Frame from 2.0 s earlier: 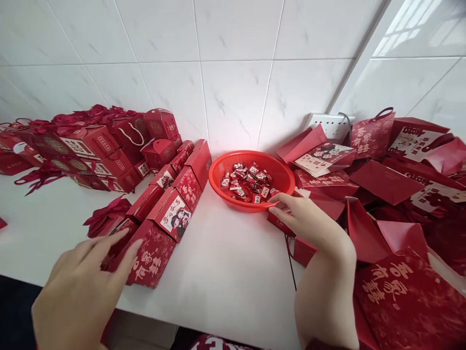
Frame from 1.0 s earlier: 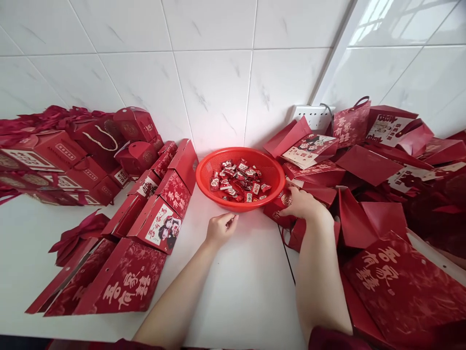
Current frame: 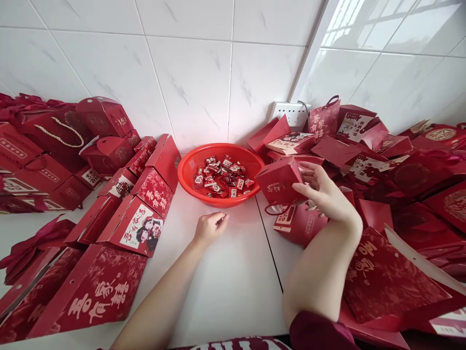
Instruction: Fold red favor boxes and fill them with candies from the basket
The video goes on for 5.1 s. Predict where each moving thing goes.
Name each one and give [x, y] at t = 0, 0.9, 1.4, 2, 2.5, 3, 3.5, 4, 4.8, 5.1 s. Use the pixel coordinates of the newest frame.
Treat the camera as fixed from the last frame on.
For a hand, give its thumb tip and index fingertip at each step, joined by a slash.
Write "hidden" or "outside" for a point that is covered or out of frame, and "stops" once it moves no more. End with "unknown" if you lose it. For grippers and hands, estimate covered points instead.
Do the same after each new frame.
small red favor box with red cord: [280, 182] [224, 228] [229, 219] [225, 229] [229, 234] [224, 230] [222, 228] [229, 240] [219, 236] [218, 236]
left hand: [227, 218]/[225, 225] [203, 223]/[209, 214] [225, 244]/[195, 215] [222, 237]/[199, 213] [225, 243]/[209, 208] [225, 254]/[211, 204] [223, 246]/[212, 202] [217, 263]/[220, 204] [210, 254]/[212, 209] [209, 256]/[211, 214]
right hand: [296, 182]/[301, 163] [237, 215]/[229, 198] [239, 190]/[249, 203] [227, 195]/[225, 195] [230, 207]/[222, 210] [228, 206]/[223, 206] [219, 235]/[231, 247] [222, 238]/[230, 247] [216, 228]/[225, 238] [228, 214]/[236, 221]

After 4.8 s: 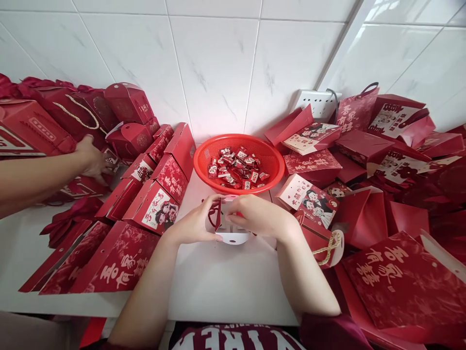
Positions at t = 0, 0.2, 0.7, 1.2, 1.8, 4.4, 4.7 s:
left hand: [223, 239]/[227, 197] [222, 242]/[226, 202] [216, 205]/[214, 213] [217, 217]/[214, 227] [213, 211]/[224, 201] [193, 154]/[208, 157] [244, 188]/[231, 198]
right hand: [231, 215]/[240, 226] [244, 203]/[250, 211] [255, 212]/[247, 210] [252, 214]/[239, 205] [238, 193]/[234, 193] [245, 217]/[240, 186] [242, 211]/[240, 180]

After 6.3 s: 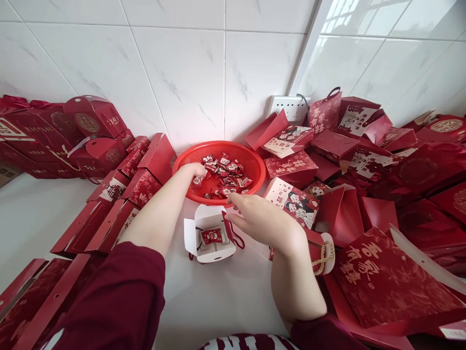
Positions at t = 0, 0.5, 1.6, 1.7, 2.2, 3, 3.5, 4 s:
orange-red wrapped candy: hidden hidden [211, 182] [210, 197] [209, 247] stops
pink and white wrapped candy: hidden hidden hidden hidden hidden hidden [224, 164] [222, 153]
left hand: [211, 174]/[208, 173] [207, 180]/[205, 178] [211, 188]/[217, 176] [209, 200]/[215, 189] [205, 173]/[211, 169] [226, 182]/[226, 163] [226, 169]/[218, 171] [225, 152]/[225, 156]
right hand: [232, 212]/[229, 206] [226, 212]/[229, 205] [235, 210]/[239, 209] [237, 209]/[243, 210] [238, 207]/[245, 211] [271, 228]/[258, 212] [271, 210]/[263, 199] [267, 215]/[259, 203]

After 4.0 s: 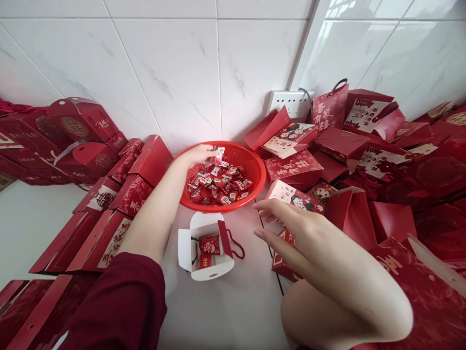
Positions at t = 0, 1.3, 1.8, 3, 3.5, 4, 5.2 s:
small red favor box with red cord: [209, 250] [205, 259] [203, 271] [189, 301] outside [4, 138] [19, 145]
left hand: [221, 155]/[222, 158] [184, 271]/[186, 239] [194, 280]/[196, 279] [181, 332]/[207, 293] outside/[48, 169] [62, 124]/[30, 111] [165, 139]/[158, 124]
right hand: [266, 231]/[257, 217] [211, 304]/[208, 266] [207, 289]/[189, 232] [219, 245]/[218, 234] [225, 241]/[226, 234] [229, 230]/[230, 222] [218, 270]/[221, 251]

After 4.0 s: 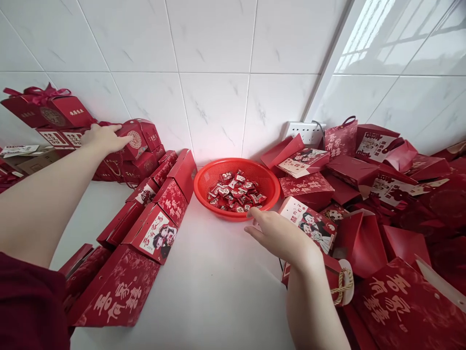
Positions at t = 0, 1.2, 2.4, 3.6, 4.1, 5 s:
small red favor box with red cord: [111, 142] [132, 145] stops
red favor box with gold rope handle: [333, 278] [333, 278] [253, 247] [251, 247] [234, 210] [230, 257]
left hand: [138, 135]/[119, 126] [206, 151]/[200, 139] [236, 229]/[229, 240] [221, 254]/[237, 247] [214, 240]/[216, 229] [204, 232]/[210, 218]
right hand: [250, 227]/[250, 222] [242, 252]/[244, 241] [240, 279]/[237, 263] [254, 208]/[258, 220] [268, 186]/[260, 192] [253, 250]/[248, 238]

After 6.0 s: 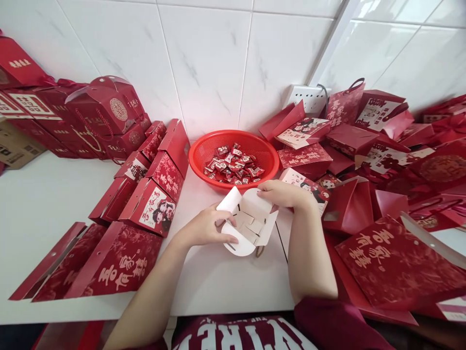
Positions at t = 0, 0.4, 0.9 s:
red favor box with gold rope handle: [248, 223] [240, 222] [237, 218]
left hand: [236, 242]/[234, 227] [226, 219]/[219, 223] [221, 213]/[214, 221]
right hand: [259, 196]/[264, 200] [252, 195]/[259, 203] [252, 167]/[253, 166]

